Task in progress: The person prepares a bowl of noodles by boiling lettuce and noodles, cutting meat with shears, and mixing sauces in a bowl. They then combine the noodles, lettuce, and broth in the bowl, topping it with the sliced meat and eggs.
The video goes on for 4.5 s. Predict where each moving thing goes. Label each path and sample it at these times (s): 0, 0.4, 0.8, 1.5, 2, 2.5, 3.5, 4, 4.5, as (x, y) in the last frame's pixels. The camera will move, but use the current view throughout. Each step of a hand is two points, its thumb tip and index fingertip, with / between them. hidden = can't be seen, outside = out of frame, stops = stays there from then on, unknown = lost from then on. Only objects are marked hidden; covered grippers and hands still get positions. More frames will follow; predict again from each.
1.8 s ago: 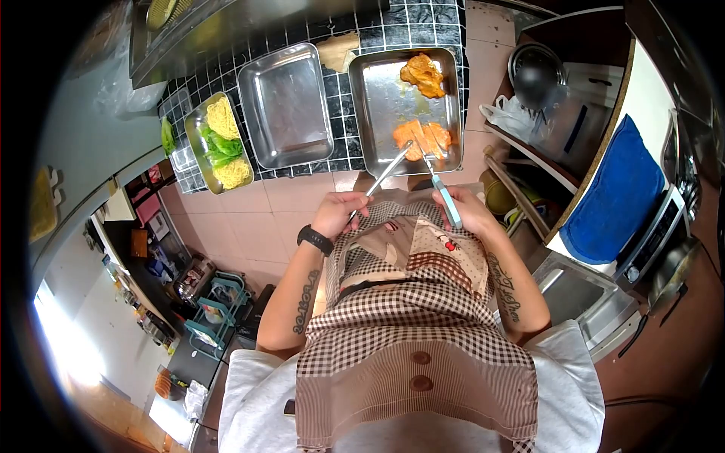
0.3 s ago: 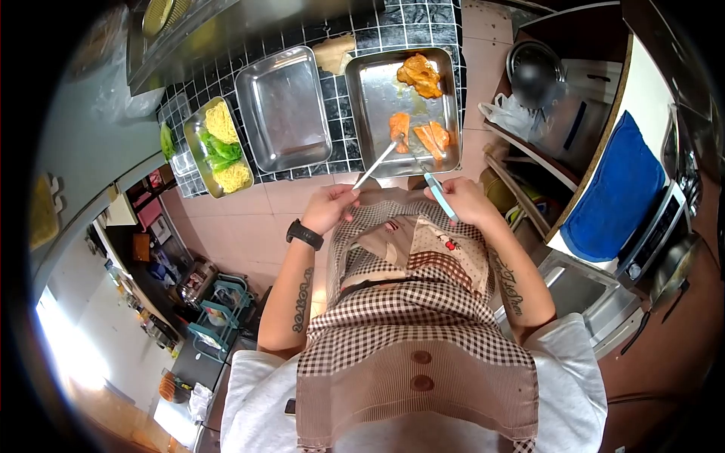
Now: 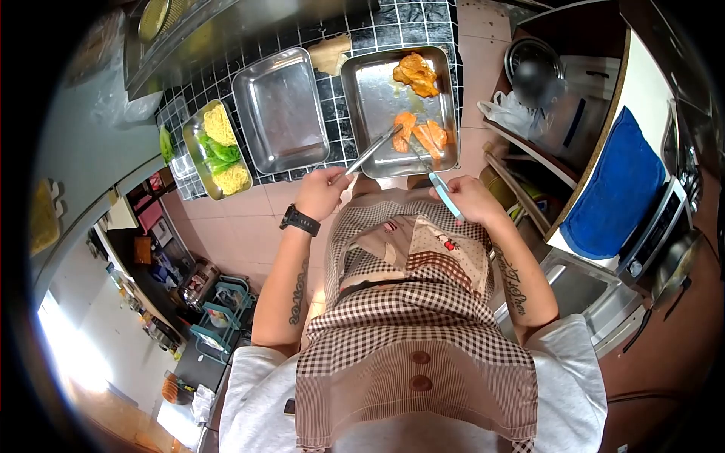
metal tongs: (369, 153) (369, 156) (371, 154) (370, 167) (370, 171) (364, 173) (364, 169) (358, 98) (385, 101)
kitchen shears with light blue handles: (435, 179) (437, 180) (441, 184) (432, 183) (432, 185) (430, 181) (432, 193) (454, 170) (453, 150)
left hand: (349, 178)/(347, 174) (351, 176)/(348, 171) (349, 175)/(352, 175) (353, 191)/(361, 192) (354, 192)/(361, 192) (346, 192)/(352, 194) (344, 191)/(345, 195) (344, 130)/(332, 126) (367, 119)/(370, 123)
right hand: (429, 192)/(452, 207) (433, 195)/(452, 209) (438, 197)/(453, 212) (426, 199)/(435, 200) (429, 201)/(437, 202) (425, 196)/(435, 205) (426, 203)/(442, 221) (447, 180)/(454, 199) (447, 153)/(450, 174)

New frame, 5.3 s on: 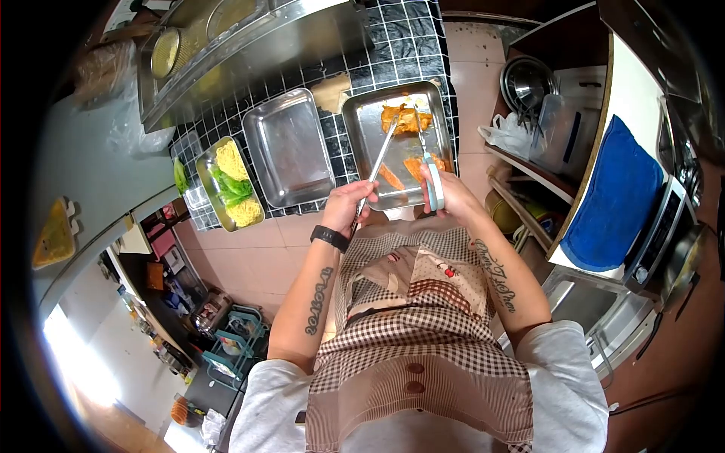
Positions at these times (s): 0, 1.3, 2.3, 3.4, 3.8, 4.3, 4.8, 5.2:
metal tongs: (378, 162) (377, 164) (374, 165) (367, 148) (364, 148) (362, 163) stops
kitchen shears with light blue handles: (428, 161) (421, 162) (430, 157) (430, 144) (436, 131) (434, 167) (426, 165) (425, 161)
left hand: (369, 184)/(377, 185) (370, 183)/(378, 184) (364, 184)/(374, 186) (358, 171)/(358, 174) (349, 173)/(346, 169) (350, 181)/(357, 183) stops
right hand: (422, 165)/(425, 189) (412, 167)/(416, 191) (418, 159)/(433, 186) (420, 144)/(437, 175) (430, 116)/(443, 157) (427, 173)/(446, 197) (412, 175)/(435, 191) (412, 168)/(431, 186)

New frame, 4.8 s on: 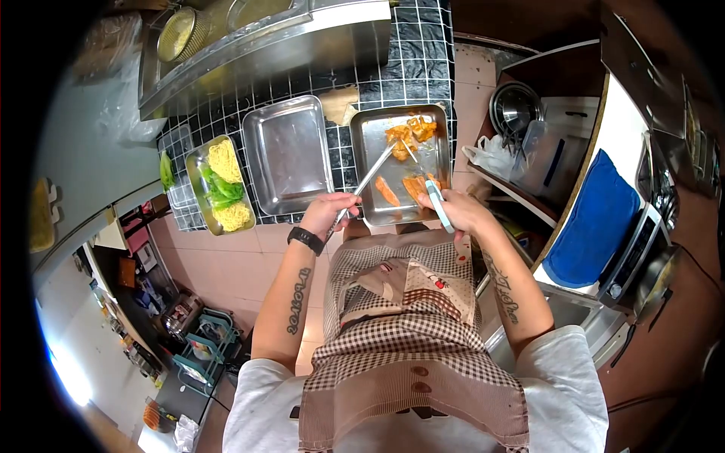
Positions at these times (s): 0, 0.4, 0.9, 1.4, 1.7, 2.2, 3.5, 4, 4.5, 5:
metal tongs: (366, 180) (362, 182) (361, 180) (362, 171) (358, 173) (358, 173) (355, 184) (359, 173) (357, 170) (357, 166)
kitchen shears with light blue handles: (429, 186) (428, 181) (431, 181) (428, 169) (430, 168) (427, 166) (426, 183) (427, 169) (427, 177) (425, 160)
left hand: (353, 198)/(359, 202) (351, 193)/(356, 199) (349, 193)/(354, 198) (346, 187)/(351, 192) (342, 187)/(347, 192) (339, 187)/(344, 191) (344, 193)/(351, 198) (342, 191)/(345, 195) (340, 190)/(344, 194) (339, 183)/(341, 189)
right hand: (418, 195)/(434, 211) (417, 188)/(430, 205) (422, 190)/(439, 214) (417, 175)/(435, 196) (420, 173)/(439, 197) (417, 170)/(437, 194) (415, 191)/(432, 213) (413, 173)/(435, 200) (419, 177)/(436, 207) (408, 159)/(430, 188)

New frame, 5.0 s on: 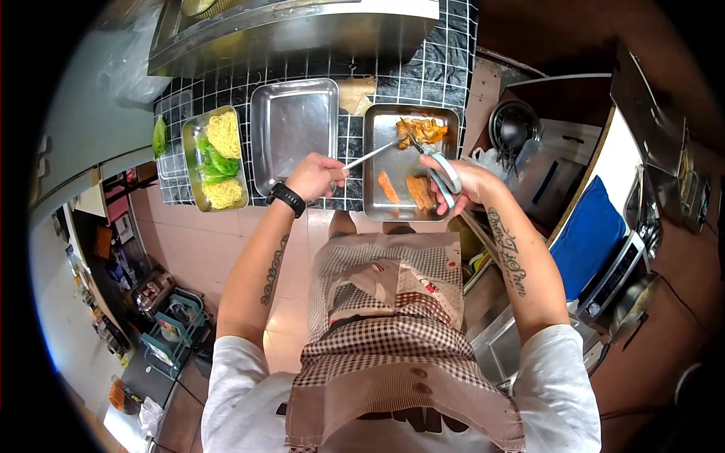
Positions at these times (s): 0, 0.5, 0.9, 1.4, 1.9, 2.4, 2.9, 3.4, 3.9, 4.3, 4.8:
metal tongs: (365, 157) (363, 151) (359, 153) (367, 154) (350, 164) (275, 154) (280, 159) (280, 159) hidden hidden hidden
kitchen shears with light blue handles: (432, 162) (432, 154) (437, 155) (443, 162) (429, 178) (342, 123) (322, 108) (322, 108) hidden hidden hidden
steel tray of meat: (411, 162) (411, 162) (411, 162) (411, 162) (411, 162) (411, 162) (411, 162) (433, 163) (231, 189) (109, 228) (72, 227)
steel tray of noodles and lettuce: (214, 159) (214, 159) (214, 159) (214, 159) (214, 159) (214, 159) (214, 159) (214, 171) (149, 266) (111, 286) (80, 275)
dark orange marinated meat: (420, 131) (417, 130) (415, 131) (419, 133) (72, 194) stops
left hand: (345, 172)/(346, 179) (340, 162)/(339, 170) (338, 163)/(335, 172) (346, 166)/(342, 176) (335, 186)/(337, 196) (291, 193)/(274, 170) (205, 205)/(192, 199) (200, 220)/(205, 219) (163, 298)/(165, 294) (126, 307)/(127, 302) (90, 289)/(90, 286)
right hand: (421, 158)/(437, 189) (417, 161)/(442, 186) (426, 164)/(453, 184) (433, 168)/(451, 193) (421, 184)/(439, 211) (354, 150)/(368, 124) (419, 197)/(430, 190) (460, 215)/(455, 217) (263, 251)/(267, 223) (105, 238)/(107, 240) (66, 225)/(68, 227)

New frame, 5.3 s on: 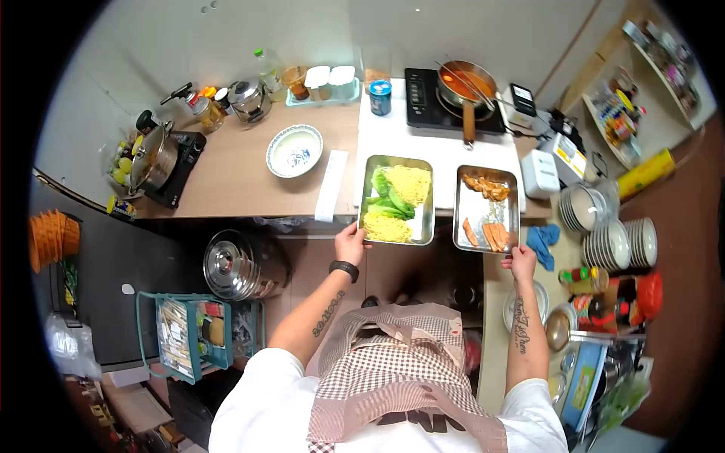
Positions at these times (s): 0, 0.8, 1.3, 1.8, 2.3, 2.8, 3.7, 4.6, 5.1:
steel tray of meat: (487, 210) (457, 163) stops
steel tray of noodles and lettuce: (397, 200) (398, 162) stops
clear jar of red-brown sauce: (297, 82) (295, 78) (257, 105) (249, 134) (261, 133) (263, 133) (256, 140) (291, 86) (296, 78)
clear round jar lid: (296, 75) (294, 72) (254, 93) (321, 106) (336, 124) stops
black sauce spoon: hidden hidden hidden (258, 135) (261, 137) (271, 141) (309, 141) (289, 73) (289, 73)
left hand: (364, 228)/(365, 222) (306, 86)/(293, 80) (268, 126)/(262, 104) (256, 147)/(246, 128) (265, 147)/(259, 124) (263, 150)/(257, 124) (258, 159)/(251, 135) (298, 96)/(284, 89) (313, 88)/(318, 94)
right hand: (514, 247)/(508, 249) (432, 207)/(431, 207) (259, 112)/(258, 87) (308, 116)/(318, 94) (266, 130)/(263, 127) (278, 130)/(275, 131) (324, 137)/(322, 139) (326, 113)/(331, 109) (326, 124)/(331, 124)

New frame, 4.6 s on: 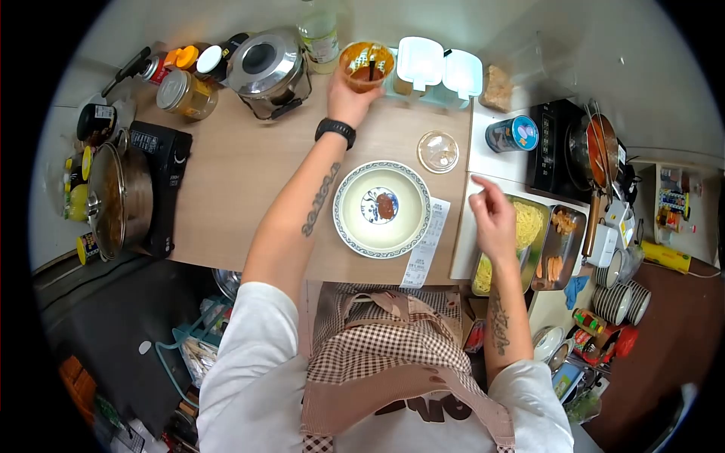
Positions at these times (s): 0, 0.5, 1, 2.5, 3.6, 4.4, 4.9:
clear jar of red-brown sauce: (366, 66) (374, 48) stops
mint-lidded box of yellow powder: (418, 65) (421, 68) (399, 183) (375, 220) (415, 88) (412, 67) (412, 67)
black seasoning spoon: hidden hidden (424, 158) (387, 234) hidden hidden hidden
blue milk can: (512, 135) (512, 135) (512, 135) (512, 135) (512, 135) (439, 191) (441, 190)
left hand: (380, 90)/(345, 64) (421, 93)/(425, 103) (382, 230)/(387, 225) (356, 260)/(357, 251) (404, 109)/(406, 124) (299, 193)/(312, 188) (309, 240)/(313, 238)
right hand: (471, 197)/(473, 180) (465, 212)/(464, 202) (451, 159)/(444, 140) (407, 244)/(400, 240) (512, 160)/(548, 144) (445, 204)/(427, 177) (444, 201)/(412, 186)

